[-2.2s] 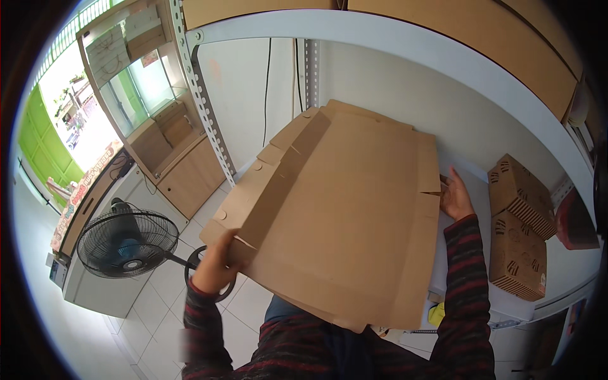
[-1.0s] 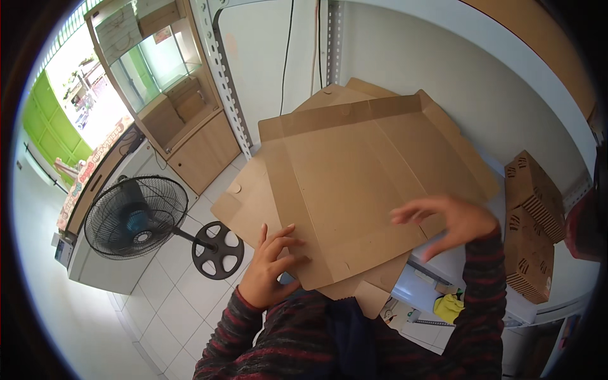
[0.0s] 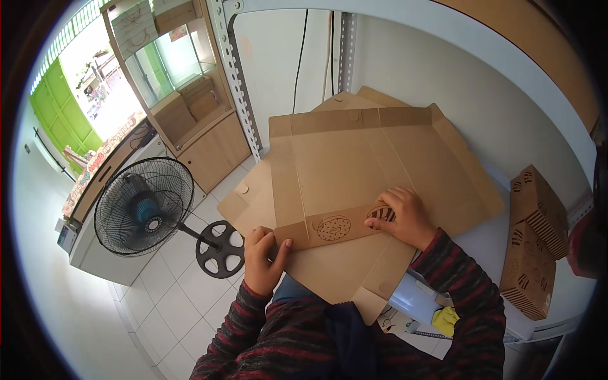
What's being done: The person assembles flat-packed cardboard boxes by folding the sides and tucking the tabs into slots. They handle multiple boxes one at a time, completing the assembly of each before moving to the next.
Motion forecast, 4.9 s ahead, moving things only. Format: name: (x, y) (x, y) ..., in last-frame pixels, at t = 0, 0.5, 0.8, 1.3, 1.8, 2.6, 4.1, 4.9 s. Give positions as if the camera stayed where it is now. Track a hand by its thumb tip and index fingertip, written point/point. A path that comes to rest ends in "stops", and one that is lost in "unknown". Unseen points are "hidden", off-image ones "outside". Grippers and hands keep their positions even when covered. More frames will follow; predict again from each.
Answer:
brown cardboard donut box: (378, 171) (374, 174) (376, 177) (374, 175) (373, 173) (377, 184) (388, 180) (389, 181)
left hand: (289, 242)/(277, 245) (254, 222)/(245, 222) (300, 245)/(287, 225) (313, 249)/(300, 240) (312, 246)/(299, 240) (276, 259)/(274, 228) (313, 256)/(330, 243) (314, 259)/(330, 246)
right hand: (366, 224)/(384, 206) (418, 220)/(413, 179) (437, 244)/(428, 211) (425, 206)/(435, 179) (493, 235)/(487, 206) (489, 188)/(488, 193) (346, 262)/(341, 258) (344, 254)/(352, 259)

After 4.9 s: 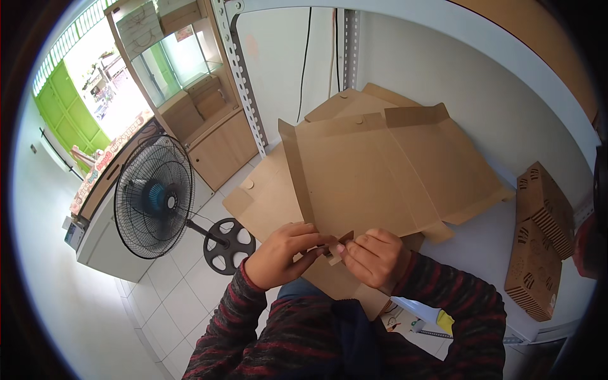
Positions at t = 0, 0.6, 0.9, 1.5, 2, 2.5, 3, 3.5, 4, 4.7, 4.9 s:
left hand: (316, 253)/(332, 241) (316, 256)/(333, 244) (318, 257)/(334, 245) (326, 259)/(334, 248) (323, 263)/(332, 246) (323, 266)/(331, 252) (329, 256)/(328, 249) (330, 260)/(326, 246) (324, 257)/(323, 246) (298, 153)/(284, 137) (310, 139)/(305, 133)
right hand: (347, 249)/(355, 254) (351, 256)/(352, 257) (349, 257)/(355, 262) (347, 257)/(357, 267) (346, 252)/(348, 252) (347, 258)/(351, 246) (344, 253)/(351, 249) (347, 254)/(351, 250) (364, 225)/(365, 208) (505, 195)/(517, 186) (498, 201)/(506, 194)

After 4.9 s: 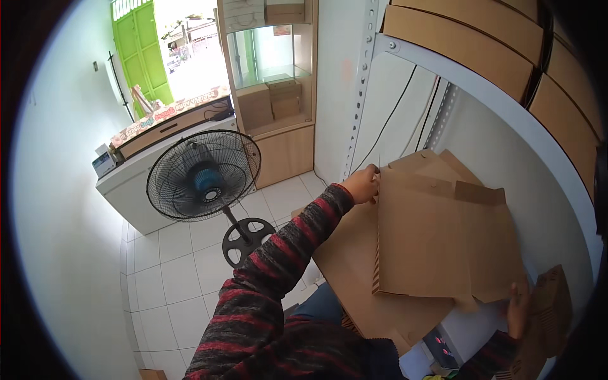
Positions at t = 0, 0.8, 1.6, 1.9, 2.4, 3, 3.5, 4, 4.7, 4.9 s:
brown cardboard donut box: (447, 239) (460, 228) (438, 226) (440, 227) (430, 220) (425, 224) (431, 226) (449, 255) (403, 229) (394, 210)
left hand: (383, 182)/(378, 175) (398, 178)/(387, 167) (378, 219)/(345, 193) (374, 223)/(364, 201) (356, 265)/(355, 246) (365, 188)/(359, 191) (391, 168)/(386, 163) (400, 203)/(403, 191) (329, 236)/(320, 236) (331, 226)/(322, 222)
right hand: (515, 284)/(523, 279) (530, 272)/(536, 261) (494, 260)/(508, 244) (485, 262)/(499, 238) (491, 250)/(491, 228) (466, 291)/(469, 278) (481, 291)/(479, 274) (512, 275)/(514, 275) (489, 269)/(505, 250) (480, 264)/(498, 236)

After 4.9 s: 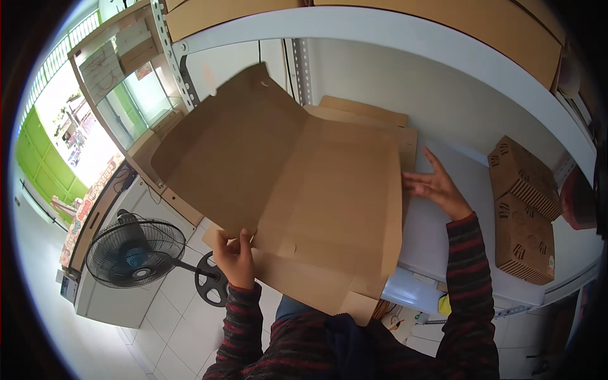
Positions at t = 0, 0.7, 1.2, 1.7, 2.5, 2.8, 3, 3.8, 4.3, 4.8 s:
brown cardboard donut box: (290, 185) (292, 172) (291, 169) (290, 167) (291, 165) (291, 166) (290, 166) (291, 164) (292, 162) (298, 168)
left hand: (243, 231)/(235, 231) (356, 246)/(362, 239) (359, 244)/(364, 230) (362, 206)/(362, 202) (368, 218)/(374, 215) (366, 219)/(373, 216) (365, 220)/(372, 217) (368, 220)/(369, 217) (327, 218)/(330, 199) (250, 233)/(256, 220)
right hand: (415, 187)/(423, 150) (409, 229)/(401, 229) (383, 211)/(391, 200) (379, 246)/(386, 236) (382, 232)/(391, 240) (383, 232)/(390, 241) (383, 233)/(387, 235) (380, 224)/(385, 221) (389, 217)/(396, 217) (363, 223)/(360, 210)

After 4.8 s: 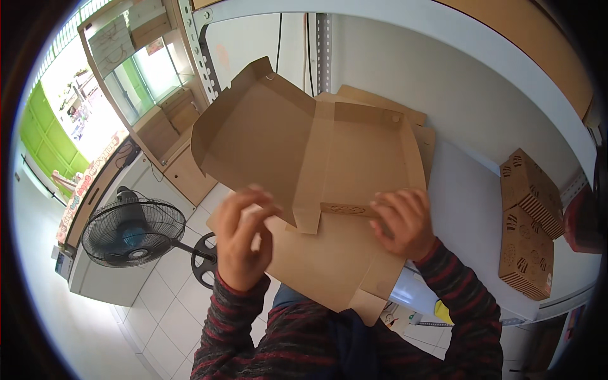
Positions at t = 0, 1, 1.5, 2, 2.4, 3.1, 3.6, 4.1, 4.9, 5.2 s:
brown cardboard donut box: (315, 157) (365, 170) (370, 164) (378, 165) (379, 164) (381, 164) (381, 164) (382, 164) (379, 165) (375, 161)
left hand: (260, 223)/(270, 210) (276, 248)/(286, 239) (280, 235)/(278, 230) (314, 238)/(318, 234) (308, 240)/(319, 232) (306, 238)/(317, 234) (305, 236)/(312, 237) (312, 246)/(321, 238) (310, 241)/(313, 235) (315, 242)/(315, 234)
right hand: (378, 220)/(377, 207) (357, 242)/(361, 221) (328, 250)/(326, 248) (335, 254)/(335, 252) (335, 252)/(337, 251) (334, 254)/(336, 251) (335, 254)/(335, 251) (336, 252)/(336, 247) (330, 240)/(335, 234) (330, 241)/(331, 230)

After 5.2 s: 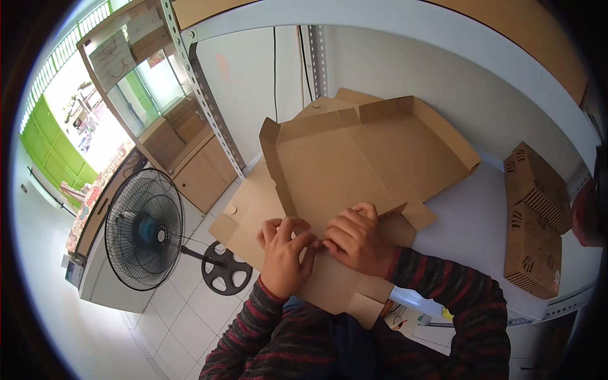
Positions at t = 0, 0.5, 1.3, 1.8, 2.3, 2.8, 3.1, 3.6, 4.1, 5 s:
brown cardboard donut box: (371, 164) (367, 164) (353, 162) (351, 165) (315, 155) (322, 162) (321, 160) (323, 164) (328, 162) (341, 155)
left hand: (313, 247)/(312, 239) (376, 226)/(380, 211) (341, 228)/(352, 212) (267, 233)/(257, 214) (210, 192)/(210, 172) (319, 231)/(317, 223) (312, 216)/(306, 217) (316, 207)/(313, 201) (332, 214)/(337, 213) (345, 213)/(345, 210)
right hand: (327, 245)/(328, 235) (459, 195)/(456, 190) (412, 212)/(407, 202) (394, 236)/(398, 223) (348, 227)/(345, 223) (350, 226)/(347, 223) (355, 219)/(348, 206) (353, 232)/(350, 227) (353, 236)/(348, 232) (355, 228)/(357, 223)

